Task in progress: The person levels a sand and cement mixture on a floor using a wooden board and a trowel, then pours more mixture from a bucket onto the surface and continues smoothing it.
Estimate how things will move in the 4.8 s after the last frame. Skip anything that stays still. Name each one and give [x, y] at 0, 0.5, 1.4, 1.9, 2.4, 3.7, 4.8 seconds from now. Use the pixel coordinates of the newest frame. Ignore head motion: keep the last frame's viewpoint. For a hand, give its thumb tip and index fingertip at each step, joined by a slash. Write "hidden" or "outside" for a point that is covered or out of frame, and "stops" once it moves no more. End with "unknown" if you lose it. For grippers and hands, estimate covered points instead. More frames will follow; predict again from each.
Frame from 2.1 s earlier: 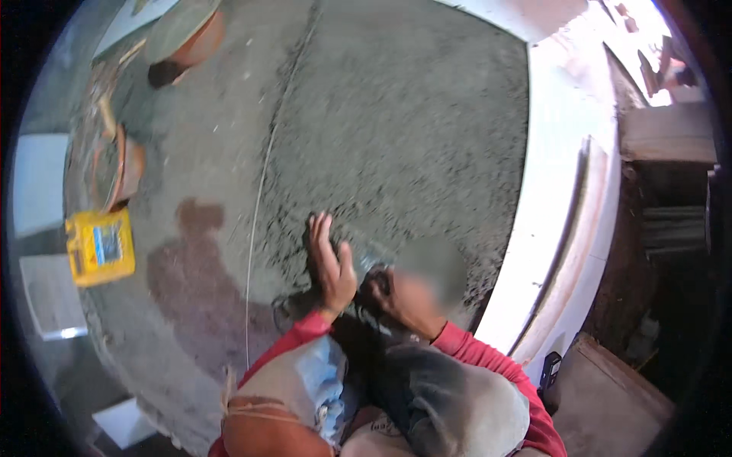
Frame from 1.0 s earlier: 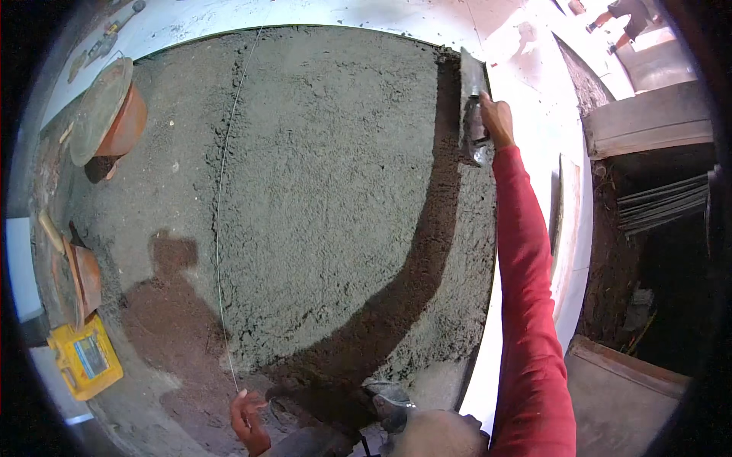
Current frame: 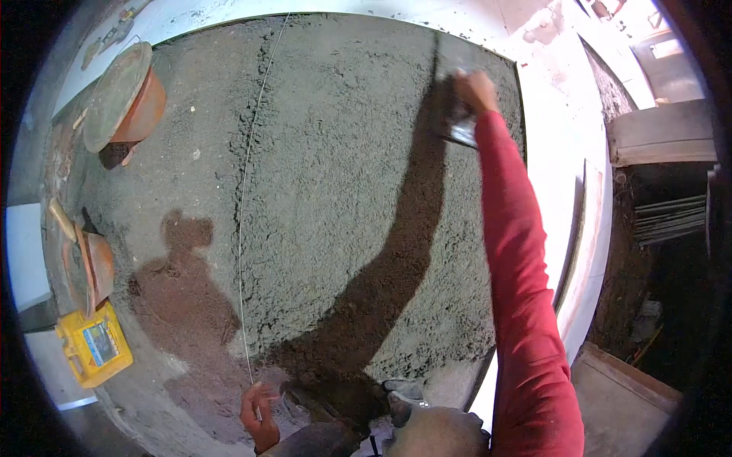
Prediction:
rectangular metal trowel: [460, 94] [399, 213] [382, 342] [468, 296] [564, 161] [505, 114] [450, 322]
left hand: [261, 400]/[261, 387] [294, 372]/[277, 354] [348, 359]/[312, 342] [384, 414]/[362, 367] [308, 395]/[296, 370] [265, 398]/[262, 379] [361, 374]/[336, 354]
right hand: [457, 68]/[466, 84] [412, 243]/[418, 232] [380, 372]/[396, 357] [485, 316]/[474, 312] [544, 164]/[548, 176] [509, 97]/[517, 116] [452, 345]/[467, 341]

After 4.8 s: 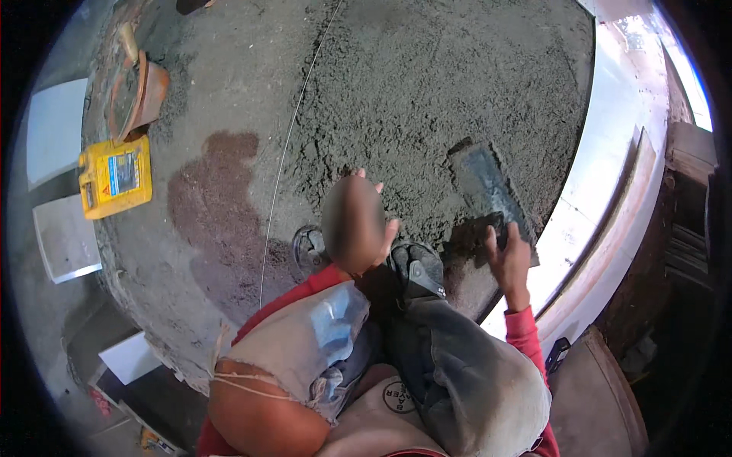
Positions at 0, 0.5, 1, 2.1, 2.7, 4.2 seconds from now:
rectangular metal trowel: [494, 203] [420, 204] [528, 84] outside [412, 29] [394, 174]
left hand: [394, 219]/[376, 185] [398, 203]/[381, 175] [370, 200]/[353, 154] [288, 227]/[278, 201] [303, 228]/[290, 203] [316, 216]/[298, 195]
right hand: [490, 230]/[505, 233] [417, 233]/[432, 222] [541, 100]/[532, 98] outside [426, 34]/[447, 27] [417, 188]/[429, 169]

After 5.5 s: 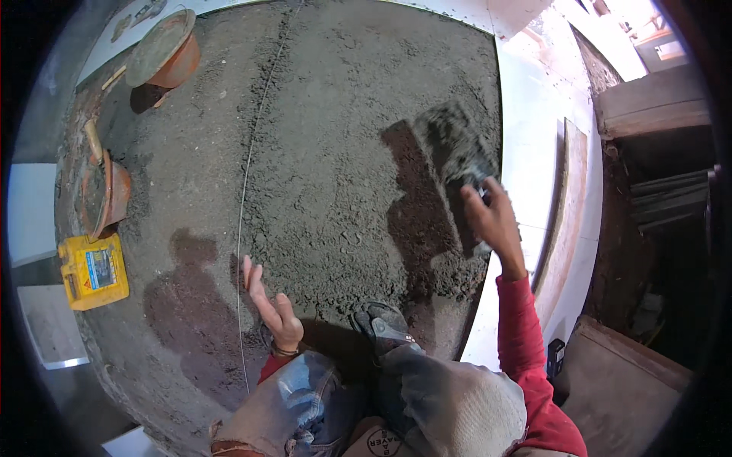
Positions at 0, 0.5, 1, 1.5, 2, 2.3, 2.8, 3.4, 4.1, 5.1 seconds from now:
rectangular metal trowel: [463, 171] [479, 70] [427, 50] [370, 72] [360, 207] [375, 246] [382, 264] [362, 198] outside [347, 38]
left hand: [277, 295]/[255, 267] [255, 306]/[241, 284] [242, 318]/[233, 302] [247, 306]/[239, 287] [288, 277]/[267, 262] [313, 286]/[282, 272] [323, 271]/[296, 253] [281, 288]/[253, 262] [234, 320]/[224, 301] [229, 306]/[226, 292]
right hand: [466, 187]/[473, 189] [466, 80]/[481, 90] [428, 50]/[446, 54] [362, 55]/[380, 67] [379, 224]/[393, 208] [389, 264]/[395, 246] [387, 285]/[398, 271] [388, 221]/[392, 214] [353, 2]/outside [337, 41]/[344, 37]

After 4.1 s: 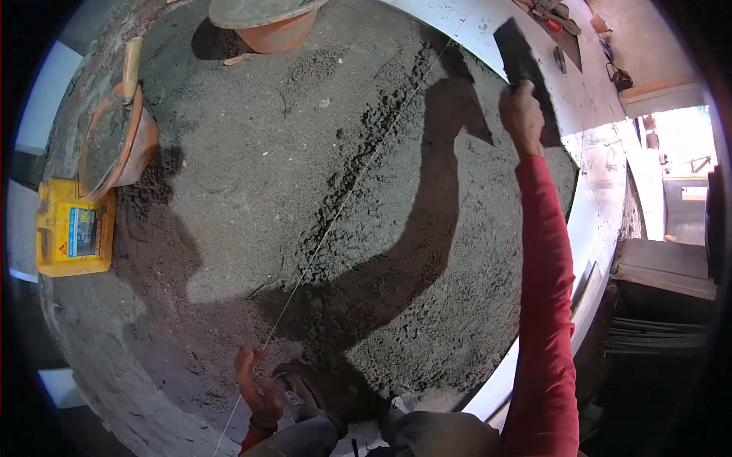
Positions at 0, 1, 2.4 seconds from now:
rectangular metal trowel: [526, 80] [463, 105] [447, 419]
left hand: [264, 382]/[250, 352] [259, 364]/[250, 339] unknown
right hand: [507, 88]/[523, 90] [454, 103]/[459, 101] [443, 429]/[444, 434]

